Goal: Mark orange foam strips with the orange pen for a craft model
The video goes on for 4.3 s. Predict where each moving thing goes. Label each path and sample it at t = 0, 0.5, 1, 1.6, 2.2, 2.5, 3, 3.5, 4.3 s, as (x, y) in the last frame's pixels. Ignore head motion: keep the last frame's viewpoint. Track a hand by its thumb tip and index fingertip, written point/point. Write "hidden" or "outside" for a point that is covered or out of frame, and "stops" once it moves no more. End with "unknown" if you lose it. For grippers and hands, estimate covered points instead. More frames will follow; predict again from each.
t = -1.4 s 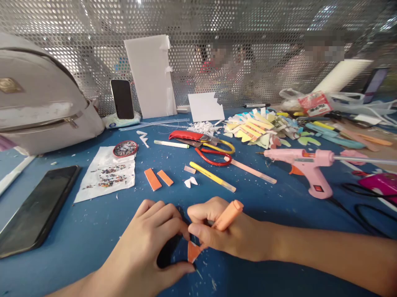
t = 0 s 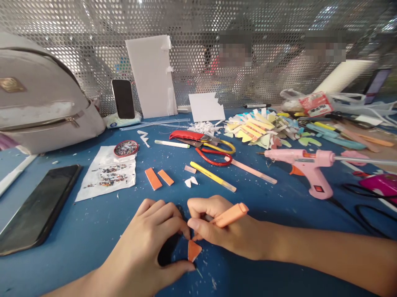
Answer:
orange marker pen: (225, 219) (227, 222) (231, 225) (231, 237) (231, 235) (228, 234) (237, 228) (236, 231) (234, 234)
left hand: (194, 261)/(188, 241) (196, 264)/(183, 240) (195, 265)/(188, 236) (194, 257)/(188, 240) (195, 257)/(187, 241) (193, 256)/(187, 241) (199, 262)/(181, 236) (183, 259)/(183, 239) (192, 269)/(190, 238)
right hand: (182, 228)/(209, 233) (185, 232)/(215, 233) (190, 237)/(208, 236) (192, 241)/(210, 242) (193, 243)/(210, 244) (192, 240)/(210, 242) (194, 237)/(211, 240) (193, 243)/(205, 242) (198, 228)/(219, 234)

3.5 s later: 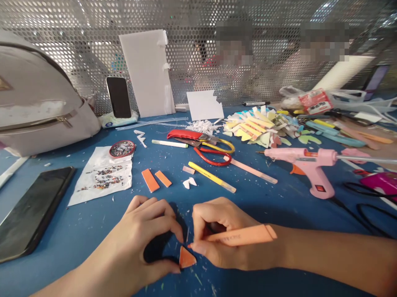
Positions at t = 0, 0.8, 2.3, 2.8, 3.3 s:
orange marker pen: (237, 237) (235, 239) (239, 246) (242, 267) (244, 239)
left hand: (182, 264)/(181, 243) (191, 275)/(188, 243) (187, 264)/(187, 248) (190, 270)/(186, 251) (196, 287)/(185, 247)
right hand: (191, 250)/(205, 248) (197, 233)/(219, 239) (200, 235)/(219, 242) (202, 265)/(222, 265) (202, 236)/(226, 248)

